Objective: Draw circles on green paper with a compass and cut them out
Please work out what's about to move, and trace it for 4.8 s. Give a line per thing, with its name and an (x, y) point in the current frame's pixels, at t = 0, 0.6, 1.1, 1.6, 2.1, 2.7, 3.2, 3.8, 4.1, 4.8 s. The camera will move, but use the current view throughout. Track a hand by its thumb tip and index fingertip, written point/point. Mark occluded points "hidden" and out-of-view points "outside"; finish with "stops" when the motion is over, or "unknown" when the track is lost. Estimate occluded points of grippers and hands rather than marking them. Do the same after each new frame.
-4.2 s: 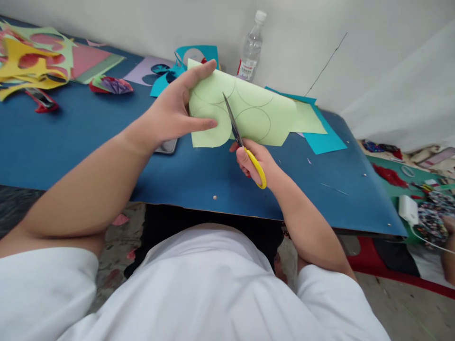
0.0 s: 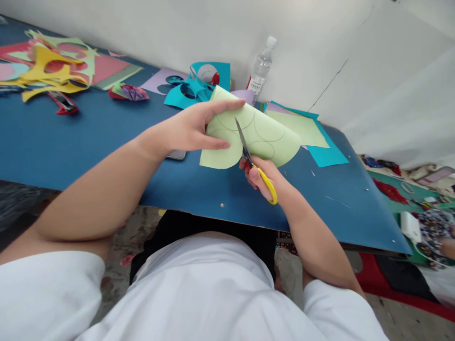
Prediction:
light green paper sheet with drawn circles: (250, 131) (249, 132) (248, 132) (245, 134) (243, 136) (241, 137) (240, 137) (239, 139) (239, 140) (241, 143)
scissors with yellow and red handles: (250, 162) (249, 162) (249, 163) (248, 164) (248, 166) (247, 167) stops
left hand: (237, 152)/(251, 105) (235, 148)/(245, 107) (237, 151)/(248, 109) (236, 153)/(247, 112) (232, 155)/(246, 115) (230, 156)/(248, 119) (230, 155)/(242, 119) (225, 159)/(240, 130) stops
right hand: (247, 168)/(242, 172) (245, 168)/(242, 173) (244, 170)/(243, 175) (241, 172)/(243, 177) (241, 174)/(244, 179) (240, 175)/(244, 180) (240, 175)/(244, 180) (240, 177)/(245, 181) stops

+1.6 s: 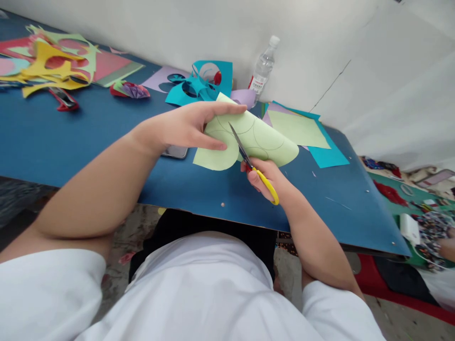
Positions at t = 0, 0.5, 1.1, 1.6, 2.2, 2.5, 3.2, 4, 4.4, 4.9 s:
light green paper sheet with drawn circles: (247, 134) (245, 135) (243, 136) (242, 137) (241, 139) (241, 139) (243, 142) (244, 131) (245, 127) (248, 131)
left hand: (237, 153)/(250, 112) (234, 154)/(248, 115) (232, 155)/(250, 118) (232, 154)/(244, 119) (226, 158)/(242, 129) (227, 160)/(244, 129) (226, 159)/(245, 130) (236, 120)/(240, 108) (236, 133)/(242, 107) (230, 148)/(248, 120)

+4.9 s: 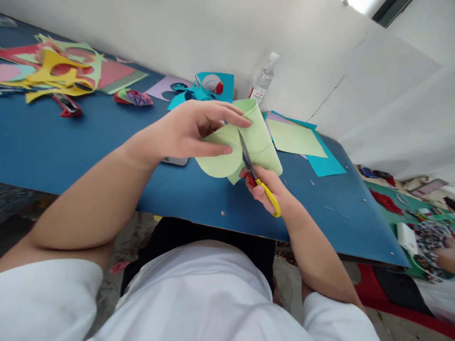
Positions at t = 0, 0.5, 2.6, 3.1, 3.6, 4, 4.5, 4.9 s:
light green paper sheet with drawn circles: (250, 142) (250, 147) hidden (247, 154) (262, 148) (275, 143) (278, 151) (282, 157)
scissors with yellow and red handles: (253, 174) (253, 179) (249, 181) (249, 181) (251, 180) (266, 170) (264, 171) (265, 174)
right hand: (250, 188)/(239, 181) (250, 193)/(238, 185) (244, 196)/(243, 191) (244, 198)/(244, 193) (246, 198)/(245, 191) (258, 179)/(251, 173) (259, 181)/(246, 172) (260, 188)/(248, 171)

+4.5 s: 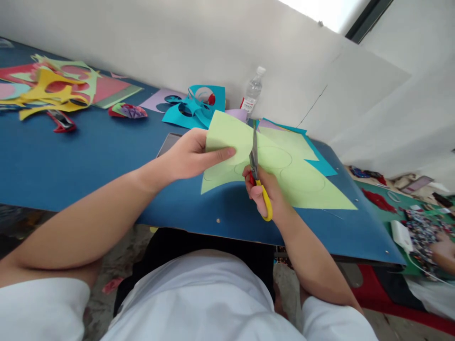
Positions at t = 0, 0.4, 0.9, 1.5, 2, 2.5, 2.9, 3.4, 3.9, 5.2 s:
light green paper sheet with drawn circles: (268, 159) (271, 164) (271, 169) (270, 171) (270, 171) (270, 170) (270, 170) (268, 168) (268, 168) (264, 160)
right hand: (252, 188)/(240, 179) (252, 195)/(242, 179) (250, 198)/(241, 179) (247, 195)/(237, 178) (248, 195)/(238, 178) (245, 199)/(241, 181) (248, 196)/(240, 182) (248, 195)/(240, 182) (249, 196)/(240, 183) (247, 191)/(243, 184)

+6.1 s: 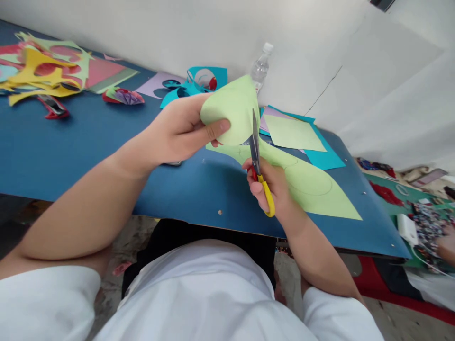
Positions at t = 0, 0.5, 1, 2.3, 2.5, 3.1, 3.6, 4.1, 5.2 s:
light green paper sheet with drawn circles: (272, 155) (277, 158) (280, 164) (279, 162) (279, 162) (277, 160) (273, 157) (271, 155) (278, 163)
left hand: (234, 129)/(223, 134) (241, 145)/(214, 153) (246, 152)/(222, 156) (250, 158)/(224, 159) (248, 158)/(222, 160) (237, 155)/(214, 159) (229, 154)/(209, 160) (227, 152)/(205, 160) (253, 161)/(230, 170)
right hand: (248, 185)/(241, 173) (255, 186)/(242, 168) (257, 188)/(241, 169) (255, 184)/(243, 173) (255, 184)/(243, 171) (254, 189)/(243, 171) (252, 188)/(247, 177) (249, 187)/(248, 178) (252, 194)/(242, 172)

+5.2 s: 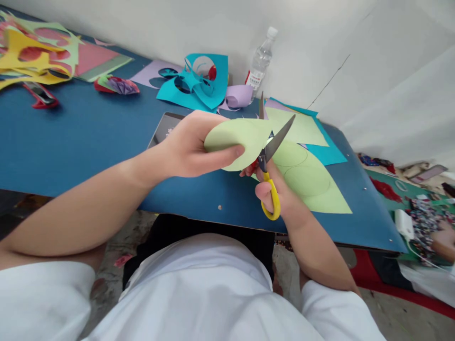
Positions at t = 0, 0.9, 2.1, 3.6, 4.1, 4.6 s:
left hand: (255, 155)/(230, 164) (251, 148)/(223, 151) (259, 162)/(232, 164) (244, 157)/(220, 156) (247, 155)/(216, 153) (249, 151)/(223, 152)
right hand: (253, 189)/(242, 167) (252, 186)/(237, 162) (254, 186)/(239, 166) (255, 185)/(248, 175) stops

